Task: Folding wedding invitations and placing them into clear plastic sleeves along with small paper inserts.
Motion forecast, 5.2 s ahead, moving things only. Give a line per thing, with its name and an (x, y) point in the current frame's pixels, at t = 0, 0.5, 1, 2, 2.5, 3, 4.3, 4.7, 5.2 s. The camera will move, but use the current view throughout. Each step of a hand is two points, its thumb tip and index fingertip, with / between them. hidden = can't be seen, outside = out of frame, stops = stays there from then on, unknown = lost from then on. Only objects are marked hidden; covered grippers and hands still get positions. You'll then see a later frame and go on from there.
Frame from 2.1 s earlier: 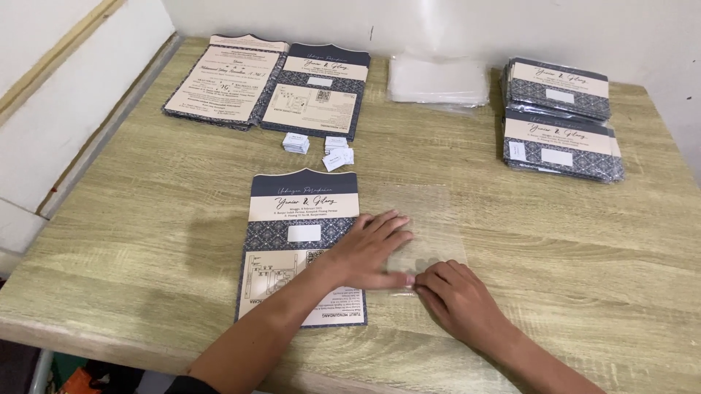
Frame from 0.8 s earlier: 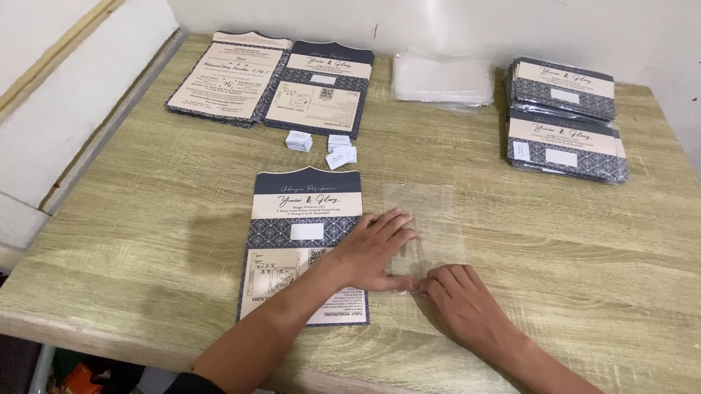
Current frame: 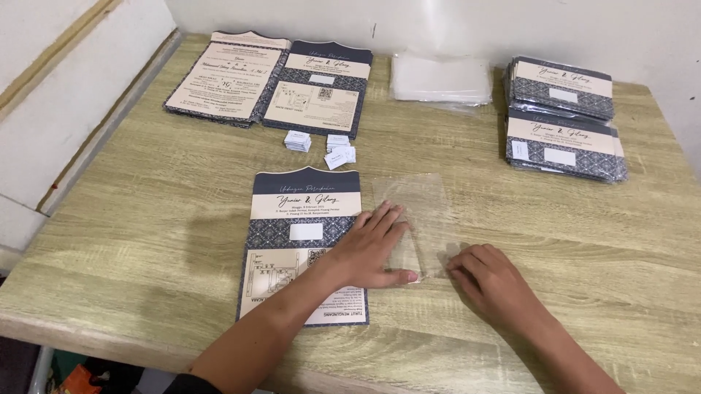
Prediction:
left hand: (416, 278)/(409, 224) (414, 271)/(402, 218) (413, 272)/(406, 221) (421, 272)/(438, 250) (420, 269)/(433, 249) (414, 267)/(432, 250) (391, 234)/(398, 221) (410, 256)/(421, 237) (422, 254)/(430, 239)
right hand: (450, 273)/(450, 266) (469, 267)/(470, 257) (455, 267)/(450, 257) (451, 274)/(447, 269) (462, 275)/(459, 272) (467, 268)/(459, 244) (469, 269)/(466, 257) (470, 267)/(465, 256) (476, 261)/(473, 251)

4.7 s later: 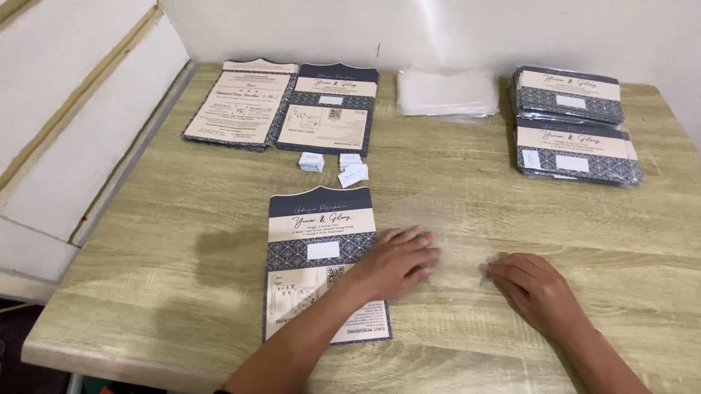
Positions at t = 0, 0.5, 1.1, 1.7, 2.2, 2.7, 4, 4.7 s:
clear plastic sleeve: (449, 246) (449, 247) (447, 239) (421, 224) stops
left hand: (433, 273)/(442, 253) (445, 270)/(451, 255) (423, 257)/(435, 245) (390, 250)/(404, 237) (397, 247)/(403, 243) (393, 253)/(401, 241) (396, 263)/(400, 252) (394, 256)/(397, 253)
right hand: (493, 282)/(488, 271) (499, 276)/(495, 266) (481, 269)/(480, 261) (428, 265)/(430, 261) (447, 262)/(446, 262) (445, 268)/(445, 267) (440, 270)/(444, 264) (436, 272)/(443, 265)

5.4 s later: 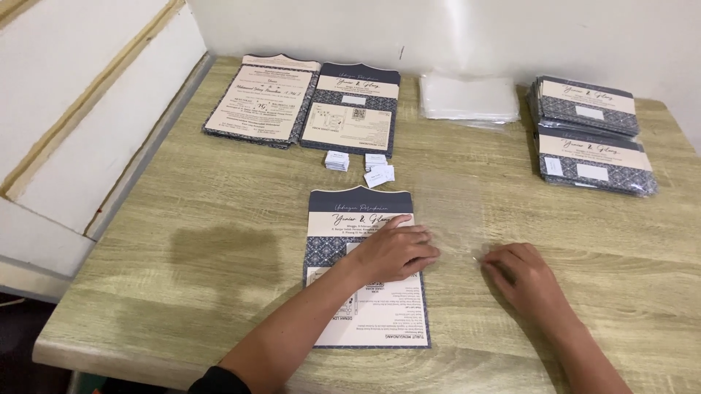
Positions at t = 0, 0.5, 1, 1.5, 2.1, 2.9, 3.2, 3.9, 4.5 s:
clear plastic sleeve: (450, 230) (446, 223) (449, 222) (455, 228) (473, 229) (483, 235) (491, 237) (475, 236) (484, 234)
left hand: (432, 261)/(436, 258) (429, 256)/(432, 254) (432, 263)/(441, 258) (434, 263)/(448, 254) (446, 278)/(456, 266) (445, 279)/(448, 261) (444, 268)/(441, 267) (439, 262)/(443, 261) (439, 266)/(436, 270)
right hand: (485, 269)/(483, 261) (490, 266)/(492, 269) (475, 268)/(476, 251) (475, 265)/(474, 238) (484, 258)/(479, 243) (468, 267)/(467, 255) (465, 266)/(464, 258) (486, 253)/(489, 233) (482, 257)/(498, 231)

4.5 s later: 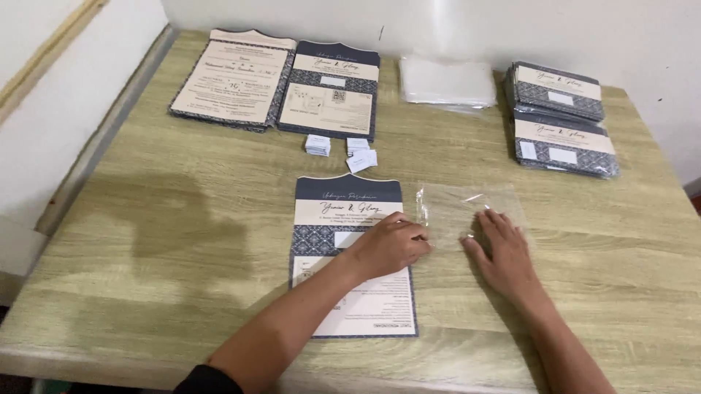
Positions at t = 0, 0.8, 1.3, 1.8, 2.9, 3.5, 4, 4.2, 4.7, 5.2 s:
navy and cream wedding invitation: (350, 254) (350, 254) (350, 254) (350, 254) (350, 254) (353, 259) (361, 256) (399, 237) (403, 224) (389, 266)
clear plastic sleeve: (469, 218) (470, 231) (467, 235) (467, 233) (479, 238) (484, 224) stops
left hand: (425, 251)/(423, 254) (429, 250)/(432, 239) (429, 247)/(430, 225) (425, 251)/(419, 226) (414, 226)/(418, 221) (350, 239)/(331, 186) (347, 283)/(364, 227) (364, 241)/(375, 232) (368, 208)/(379, 200) (346, 238)/(343, 229)
right hand: (466, 240)/(480, 215) (483, 234)/(494, 212) (485, 234)/(496, 213) (491, 233)/(503, 212) (501, 225)/(516, 202) (462, 253)/(457, 232) (407, 271)/(406, 247) (461, 257)/(472, 217) (429, 260)/(433, 239) (429, 253)/(425, 232)

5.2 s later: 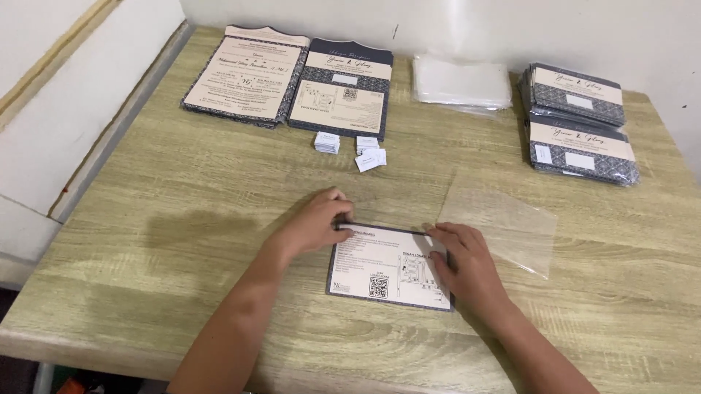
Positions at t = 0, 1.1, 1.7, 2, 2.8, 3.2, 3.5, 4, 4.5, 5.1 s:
navy and cream wedding invitation: (392, 266) (387, 263) (383, 272) (370, 280) (368, 262) (387, 250) (393, 259) (381, 261) stops
left hand: (350, 237)/(347, 227) (366, 229)/(364, 225) (357, 221)/(368, 224) (356, 220)/(365, 219) (368, 252)/(363, 222) (358, 229)/(351, 190) (367, 228)/(369, 220) (364, 240)/(369, 215) (358, 311)/(385, 216) (326, 298)/(351, 199)
right hand: (434, 254)/(431, 233) (411, 259)/(416, 252) (409, 266)/(412, 240) (449, 293)/(451, 281) (430, 346)/(418, 333) (447, 250)/(447, 245) (442, 240)/(445, 235) (390, 290)/(406, 255) (384, 300)/(411, 258) (444, 308)/(425, 250)

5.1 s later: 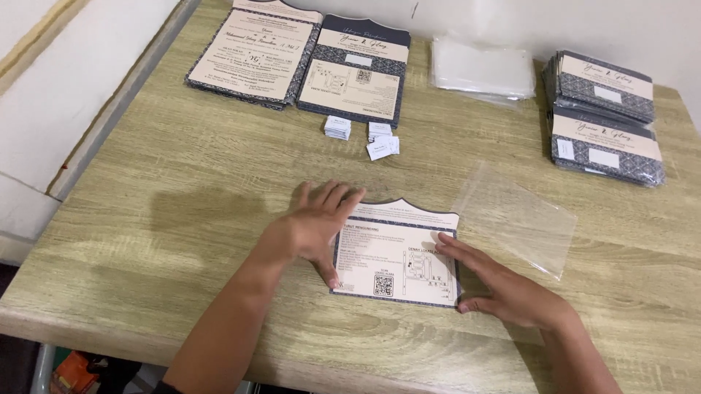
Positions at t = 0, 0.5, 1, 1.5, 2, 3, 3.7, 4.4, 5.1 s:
navy and cream wedding invitation: (396, 255) (397, 258) (394, 270) (395, 271) (396, 267) (419, 221) (569, 195) (518, 206) (496, 208)
clear plastic sleeve: (515, 219) (515, 219) (515, 219) (515, 219) (515, 219) (523, 224) (480, 227) (478, 225) (467, 233)
left hand: (333, 294)/(364, 191) (342, 288)/(361, 230) (390, 232)/(383, 226) (357, 221)/(354, 219) (342, 216)/(345, 211) (384, 219)/(369, 208) (435, 264)/(439, 238) (438, 262)/(441, 243) (418, 253)/(416, 246)
right hand: (456, 309)/(439, 248) (420, 260)/(430, 233) (409, 272)/(406, 235) (429, 270)/(435, 234) (443, 263)/(451, 239) (488, 235)/(487, 217) (540, 217)/(539, 213) (519, 216)/(519, 209) (509, 218)/(505, 207)

